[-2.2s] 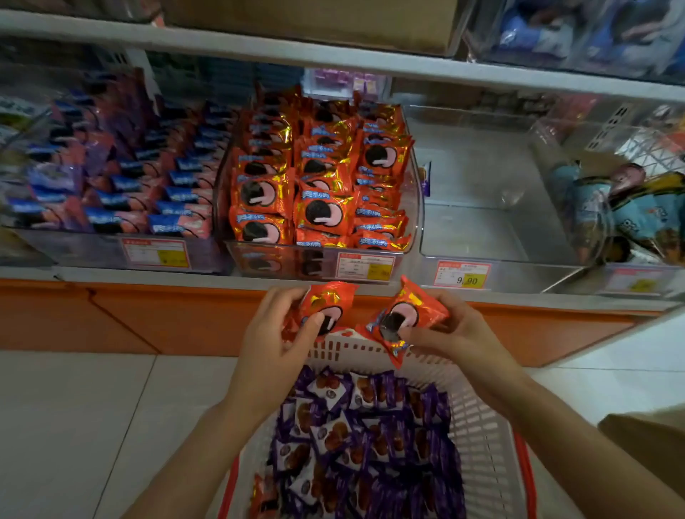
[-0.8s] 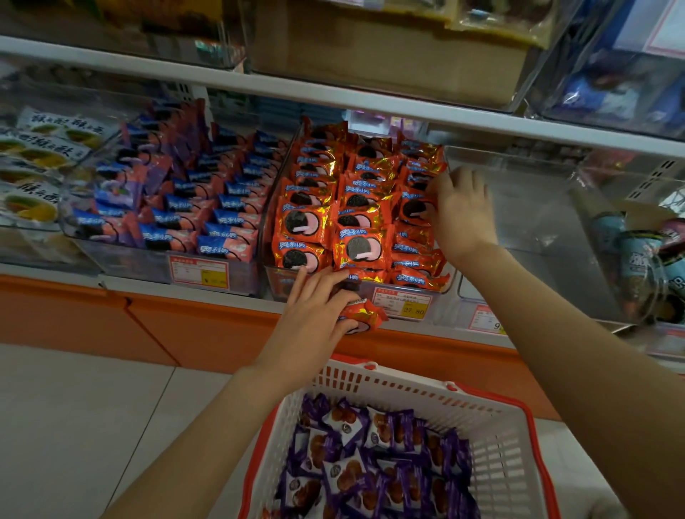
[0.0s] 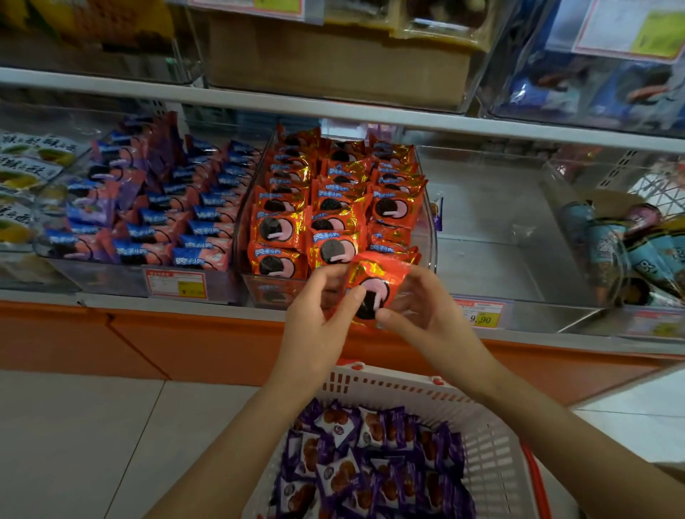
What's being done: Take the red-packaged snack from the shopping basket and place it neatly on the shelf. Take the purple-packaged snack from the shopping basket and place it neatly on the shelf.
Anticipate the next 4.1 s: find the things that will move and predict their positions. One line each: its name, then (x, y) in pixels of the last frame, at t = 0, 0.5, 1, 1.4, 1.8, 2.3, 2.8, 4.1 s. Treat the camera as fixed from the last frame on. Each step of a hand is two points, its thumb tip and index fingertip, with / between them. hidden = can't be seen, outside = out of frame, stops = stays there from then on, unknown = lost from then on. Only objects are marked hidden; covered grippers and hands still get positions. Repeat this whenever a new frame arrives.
red Oreo snack pack: (374, 289) (378, 282) (371, 290) (406, 229) (391, 228) stops
red Oreo snack pack: outside outside outside outside outside outside outside (322, 435)
left hand: (364, 285)/(362, 269) (367, 290)/(362, 287) (376, 283)/(357, 249) (343, 273)/(340, 267) (323, 301)/(333, 284) (322, 308)/(334, 284) (319, 447)/(331, 412) (328, 444)/(313, 421)
right hand: (375, 311)/(381, 268) (375, 299)/(385, 269) (372, 312)/(391, 256) (398, 233)/(409, 205) (390, 225)/(397, 196) (398, 246)/(399, 224) (409, 396)/(402, 382) (376, 486)/(388, 467)

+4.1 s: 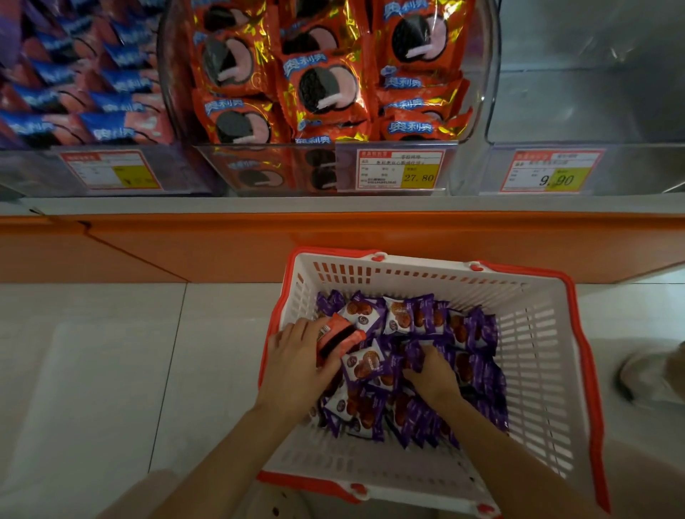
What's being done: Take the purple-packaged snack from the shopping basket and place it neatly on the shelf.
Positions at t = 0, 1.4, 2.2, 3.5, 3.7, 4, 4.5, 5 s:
red Oreo snack pack: (337, 338) (354, 287) (414, 115) (420, 68) (428, 61) stops
purple and white cookie pack: (420, 355) (405, 267) (543, 130) (608, 106) (623, 50) (529, 58) (487, 37) (485, 36)
left hand: (348, 341)/(331, 318) (345, 281)/(337, 250) (413, 143)/(391, 103) (414, 82)/outside (485, 5)/outside (495, 47)/(484, 16) (495, 44)/(492, 13) (492, 51)/(485, 17)
right hand: (403, 367)/(416, 350) (400, 286)/(385, 258) (500, 166)/(508, 125) (588, 118)/(621, 80) (605, 66)/(646, 38) (519, 70)/(541, 43) (471, 52)/(492, 44) (468, 57)/(500, 33)

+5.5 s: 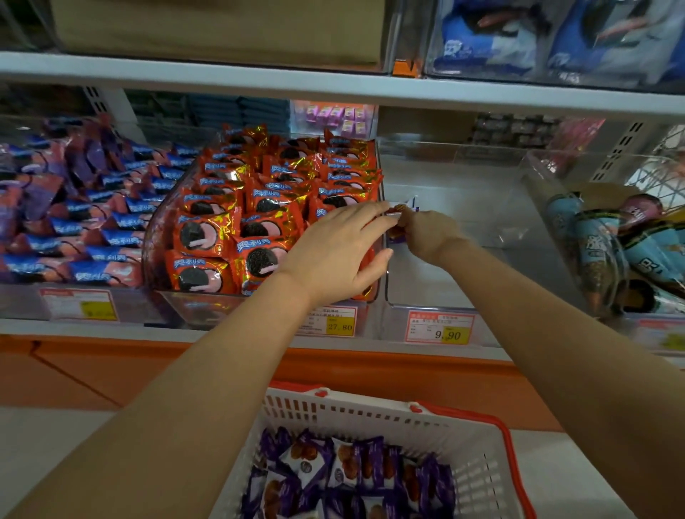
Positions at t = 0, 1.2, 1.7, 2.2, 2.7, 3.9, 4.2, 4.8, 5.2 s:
purple and white cookie pack: hidden (374, 465) (372, 465) (390, 462) (417, 466) (430, 237) (409, 241) (400, 230) (400, 231)
purple and white cookie pack: hidden hidden (296, 458) (300, 454) (375, 447) (363, 230) (357, 212) (362, 206) (365, 207)
left hand: (388, 248)/(390, 219) (303, 495)/(301, 462) (327, 474)/(308, 421) (314, 471)/(320, 443) (376, 476)/(384, 437) (356, 250)/(368, 204) (361, 233)/(357, 178) (362, 227)/(363, 168) (365, 228)/(368, 167)
right hand: (407, 232)/(402, 217) (394, 457)/(391, 438) (366, 464)/(383, 438) (383, 469)/(395, 439) (406, 476)/(413, 427) (419, 247)/(437, 218) (404, 254)/(409, 225) (403, 235)/(399, 199) (405, 236)/(401, 205)

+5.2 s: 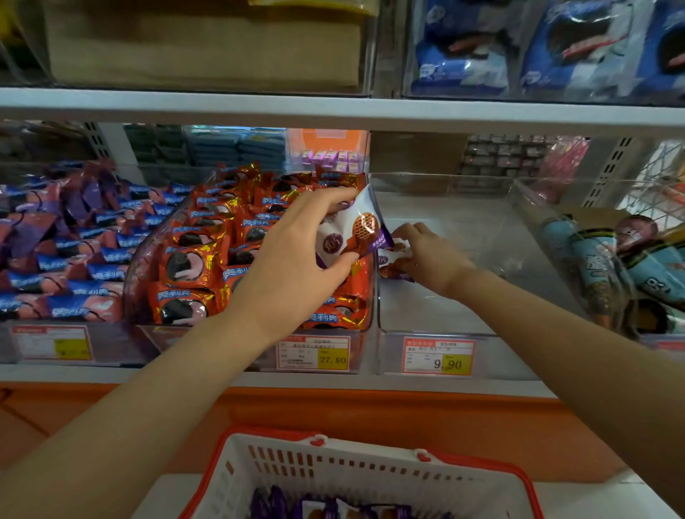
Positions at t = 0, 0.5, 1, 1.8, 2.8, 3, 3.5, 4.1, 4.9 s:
purple and white cookie pack: (353, 229) (399, 246) (426, 265) (398, 269) (401, 282) stops
purple and white cookie pack: outside outside outside outside outside outside outside outside (470, 311)
purple and white cookie pack: outside outside outside outside outside outside outside outside (347, 315)
left hand: (355, 252)/(355, 190) (407, 265)/(408, 194) (381, 292)/(378, 266) (384, 291)/(381, 269) outside outside/(311, 506) outside outside/(325, 504) (364, 324)/(353, 273)
right hand: (401, 265)/(394, 234) (399, 269)/(412, 213) (422, 273)/(435, 249) (401, 264)/(389, 253) outside/(395, 497) outside/(401, 495) outside outside/(415, 512) (453, 319)/(481, 286)

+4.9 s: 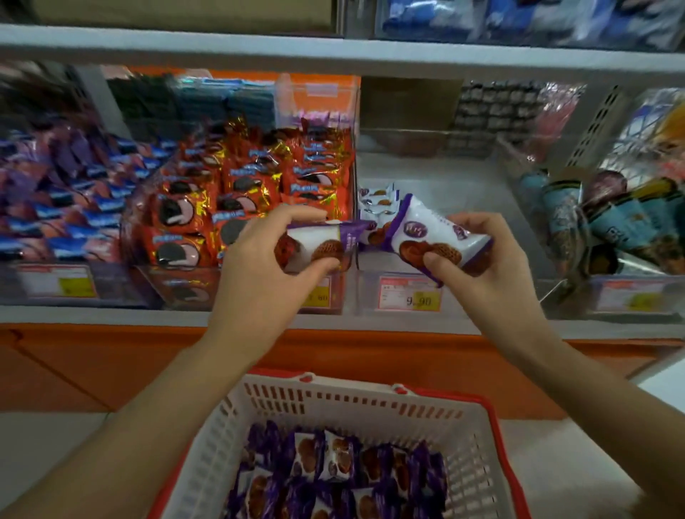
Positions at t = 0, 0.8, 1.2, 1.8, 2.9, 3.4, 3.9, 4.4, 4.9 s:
purple and white cookie pack: (430, 242) (381, 240) stops
purple and white cookie pack: (321, 245) (297, 222) (329, 229) (420, 218) (388, 250) stops
purple and white cookie pack: (367, 503) (367, 503) (367, 503) (367, 503) (367, 503) (367, 503) (367, 503) (359, 512) (360, 419)
purple and white cookie pack: hidden hidden hidden hidden hidden hidden hidden (292, 510) (321, 426)
left hand: (339, 259)/(328, 210) (318, 229)/(287, 197) (337, 237)/(318, 209) (347, 289)/(354, 250) (327, 323)/(354, 263) (331, 424)/(336, 392) (297, 503)/(304, 455) (284, 500)/(308, 465) (330, 437)/(321, 408)
right hand: (419, 254)/(444, 223) (382, 246)/(384, 207) (367, 221)/(351, 205) (416, 229)/(427, 200) (385, 258)/(387, 227) (391, 372)/(384, 364) (371, 512)/(371, 459) outside/(363, 487) (355, 440)/(353, 398)

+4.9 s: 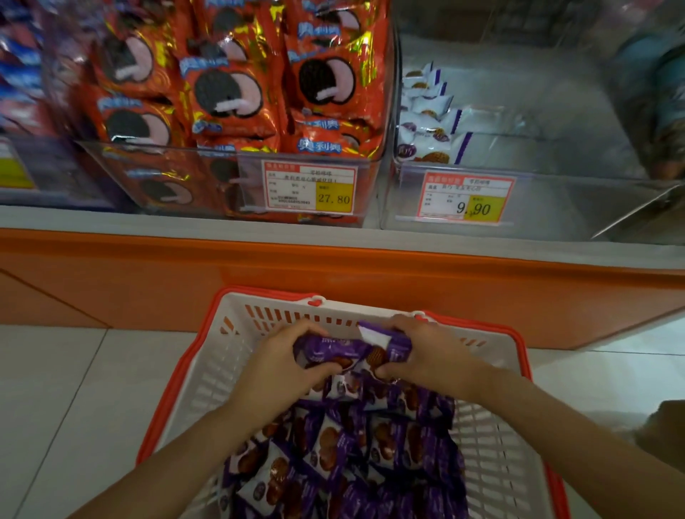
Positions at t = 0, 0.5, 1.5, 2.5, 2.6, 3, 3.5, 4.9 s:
purple and white cookie pack: (383, 349) (495, 229) (431, 151) (429, 145) stops
purple and white cookie pack: (334, 352) (320, 259) (312, 122) (473, 138) (444, 153) (429, 155) (434, 166) (434, 166)
purple and white cookie pack: (326, 445) (326, 445) hidden hidden hidden hidden hidden (332, 417)
left hand: (343, 364)/(333, 334) (346, 275)/(324, 223) (326, 141)/(287, 91) (418, 247)/(417, 183) (413, 245)/(415, 181) (410, 246)/(415, 183) (405, 251)/(412, 189) (277, 428)/(284, 394)
right hand: (371, 367)/(368, 324) (445, 276)/(459, 222) (422, 174)/(431, 150) (470, 157)/(465, 124) (451, 175)/(451, 145) (439, 173)/(435, 161) (464, 112)/(458, 94) (328, 422)/(340, 380)

